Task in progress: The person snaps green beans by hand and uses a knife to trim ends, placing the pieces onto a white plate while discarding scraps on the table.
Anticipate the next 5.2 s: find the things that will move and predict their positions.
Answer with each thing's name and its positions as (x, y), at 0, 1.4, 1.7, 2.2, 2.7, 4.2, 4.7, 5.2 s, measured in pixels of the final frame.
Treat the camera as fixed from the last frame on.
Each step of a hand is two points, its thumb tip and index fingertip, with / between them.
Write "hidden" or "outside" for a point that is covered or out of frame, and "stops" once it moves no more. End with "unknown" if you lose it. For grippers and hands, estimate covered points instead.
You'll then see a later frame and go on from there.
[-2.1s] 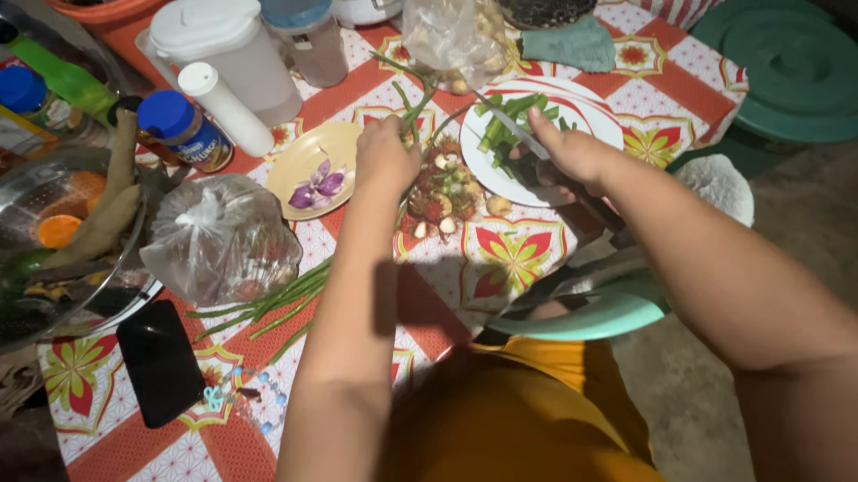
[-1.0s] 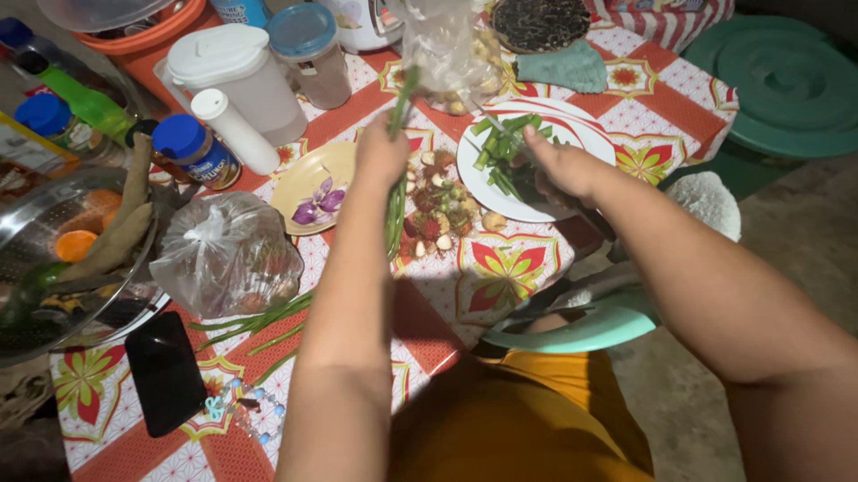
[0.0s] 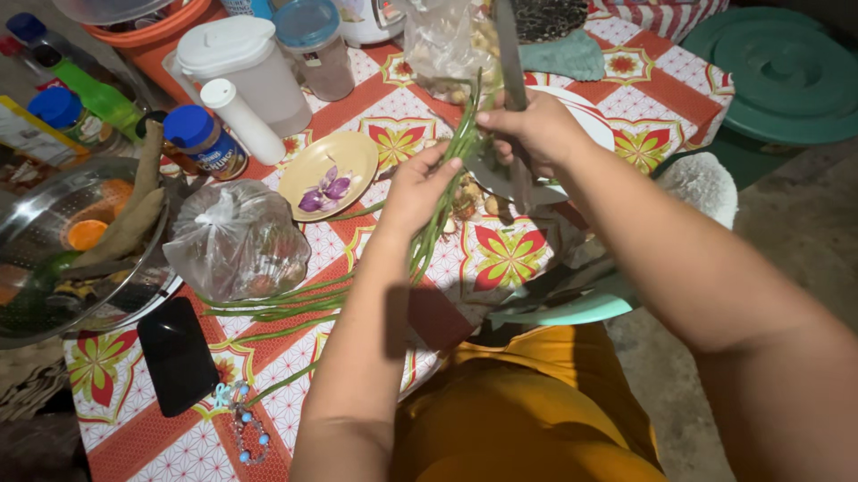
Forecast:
kitchen knife: (515, 94) (534, 94) (520, 97) (530, 93) (526, 98) (503, 103) (498, 102) (483, 108)
bunch of long green beans: (432, 225) (440, 223) (442, 223) (438, 229) (433, 237) (438, 236) (443, 240) (429, 242)
left hand: (458, 163)/(464, 144) (449, 180)/(454, 151) (468, 138)/(488, 133) (462, 185)/(471, 168) (436, 206)/(445, 206) (473, 155)/(478, 169) (481, 169)/(484, 179) (471, 165)/(477, 174)
right hand: (480, 118)/(486, 120) (503, 118)/(503, 113) (496, 130)/(493, 125) (503, 121)/(502, 114) (496, 134)/(496, 128) (482, 140)/(480, 128) (473, 128)/(480, 128) (472, 147)/(472, 140)

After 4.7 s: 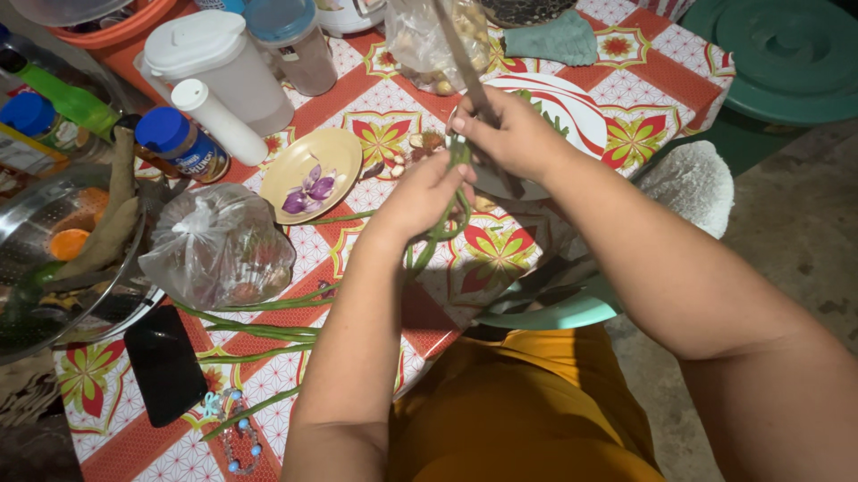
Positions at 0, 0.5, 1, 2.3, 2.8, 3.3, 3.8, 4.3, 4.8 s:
kitchen knife: (479, 96) (463, 104) (471, 100) (449, 151) (452, 162) (448, 186) (440, 195) (443, 193) (442, 171)
bunch of long green beans: (429, 244) (414, 247) (419, 233) (415, 254) (403, 262) (341, 272) (337, 285) (339, 286) (382, 254)
left hand: (464, 169)/(469, 178) (455, 164)/(462, 173) (436, 161)/(447, 160) (427, 166)/(439, 176) (420, 181)/(430, 191) (419, 190)/(426, 195) (419, 197)/(419, 194) (424, 187)/(425, 193) (379, 160)/(394, 170)
right hand: (454, 126)/(461, 125) (454, 146)/(454, 138) (456, 141)/(458, 134) (430, 161)/(422, 138) (425, 164)/(453, 164) (420, 178)/(443, 198) (429, 175)/(454, 214) (427, 170)/(448, 204) (420, 209)/(455, 164)

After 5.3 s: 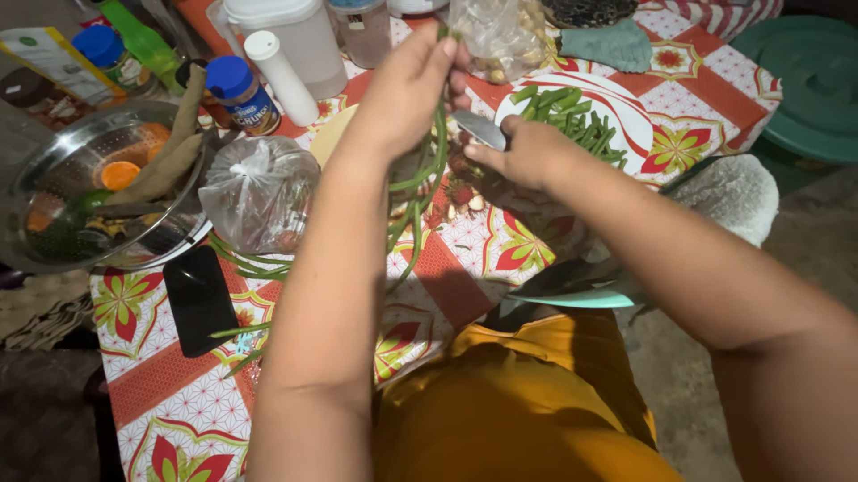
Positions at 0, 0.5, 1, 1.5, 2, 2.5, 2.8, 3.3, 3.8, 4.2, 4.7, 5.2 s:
kitchen knife: (499, 139) (535, 95) (558, 94) (597, 91) (621, 162) (609, 170) (596, 165) (589, 175) (591, 180) (624, 180) (599, 117) (597, 106)
bunch of long green beans: (418, 187) (470, 171) (501, 179) (485, 193) (496, 191) (500, 193) (434, 201) (457, 196) (455, 215) (437, 212) (417, 217) (469, 196)
left hand: (453, 42)/(465, 59) (496, 39)/(508, 57) (544, 80)/(537, 55) (546, 143)/(547, 151) (561, 143)/(555, 154) (584, 138)/(582, 146) (587, 145)/(589, 146) (593, 141)/(585, 147) (577, 154)/(573, 153) (588, 163)/(581, 114) (574, 174)/(550, 84) (534, 163)/(525, 168)
right hand: (474, 155)/(509, 142) (499, 107)/(499, 96) (526, 103)/(527, 112) (563, 99)/(567, 114) (584, 115)/(606, 136) (590, 125)/(590, 165) (595, 117)/(588, 156) (592, 124)/(587, 165) (589, 139)/(595, 192) (608, 111)/(603, 174) (567, 125)/(568, 133) (567, 118)/(565, 125)

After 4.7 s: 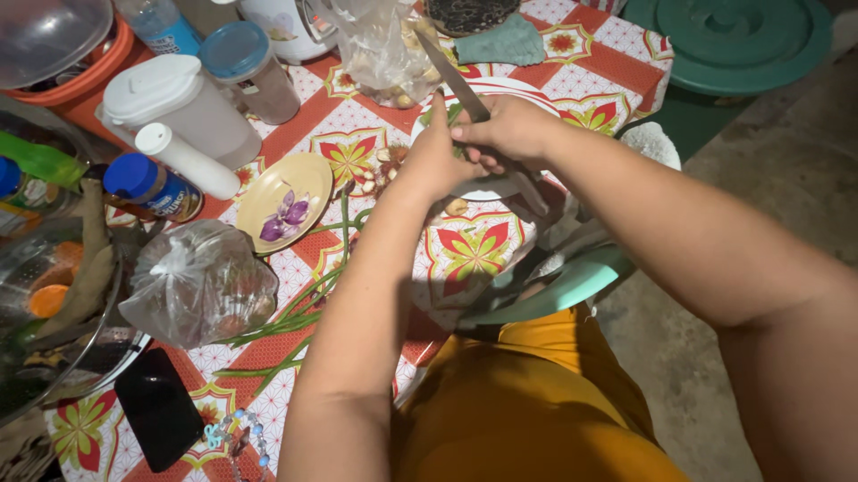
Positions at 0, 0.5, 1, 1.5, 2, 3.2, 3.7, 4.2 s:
kitchen knife: (480, 118) (476, 108) (503, 82) (500, 153) (490, 157) (488, 165) (491, 169) (493, 171)
bunch of long green beans: (342, 261) (385, 227) (391, 215) (402, 211) (348, 261) (352, 256) stops
left hand: (482, 173)/(433, 93) (437, 177)/(431, 183) (441, 153)/(441, 169) (453, 142)/(452, 159) (469, 141)/(463, 141) (469, 132)/(466, 135) (468, 148)/(462, 147) (472, 143)/(466, 149)
right hand: (453, 133)/(458, 139) (452, 127)/(453, 133) (474, 97)/(479, 98) (464, 116)/(498, 168) (468, 113)/(488, 154) (468, 112)/(486, 151) (475, 128)/(486, 161) (471, 121)/(485, 159)

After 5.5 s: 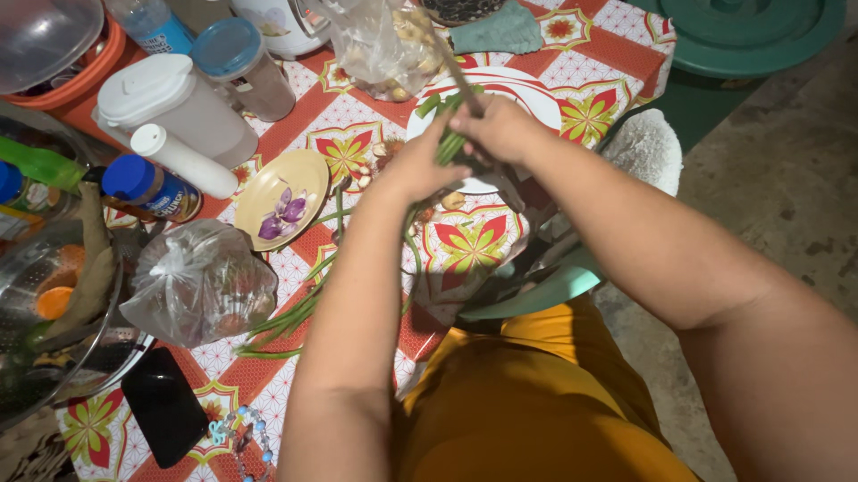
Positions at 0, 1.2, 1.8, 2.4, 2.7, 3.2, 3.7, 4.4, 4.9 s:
kitchen knife: (475, 107) (425, 170) (436, 215) (498, 92) (508, 82) (492, 92) (493, 89) stops
bunch of long green beans: (409, 214) (365, 195) (250, 182) (401, 210) (418, 210) (437, 220) (438, 214) stops
left hand: (468, 177)/(452, 103) (360, 110)/(360, 109) (198, 35)/(211, 60) (428, 152)/(429, 128) (452, 172)/(456, 159) (471, 184)/(477, 171) (455, 144)/(470, 156) (457, 161)/(472, 167) (458, 157)/(476, 147)
right hand: (454, 123)/(459, 126) (393, 193)/(406, 191) (411, 224)/(421, 228) (478, 43)/(463, 76) (475, 91)/(473, 79) (462, 122)/(465, 118) (466, 122)/(472, 113) (467, 113)/(471, 104) (465, 118)/(462, 106)

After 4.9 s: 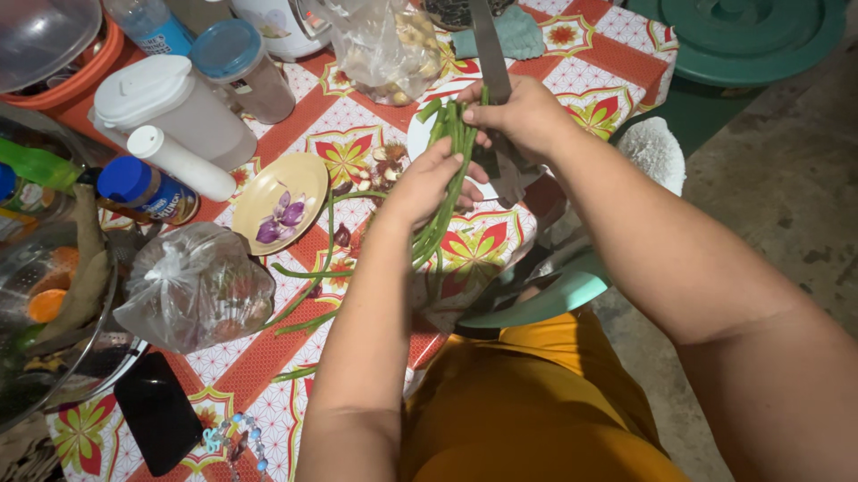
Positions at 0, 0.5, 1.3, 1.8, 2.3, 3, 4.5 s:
kitchen knife: (497, 86) (497, 84) (490, 93) (494, 91) (517, 79) (505, 151) (501, 117)
left hand: (460, 157)/(478, 147) (457, 154)/(476, 154) (456, 141)/(473, 147) (472, 145)/(486, 154) (476, 156)/(484, 166) (480, 136)/(481, 147) (477, 164)/(463, 152)
right hand: (467, 117)/(464, 105) (468, 115)/(466, 98) (461, 122)/(456, 105) (469, 119)/(468, 114) (488, 100)/(489, 93) (466, 109)/(486, 146) (469, 93)/(486, 145)

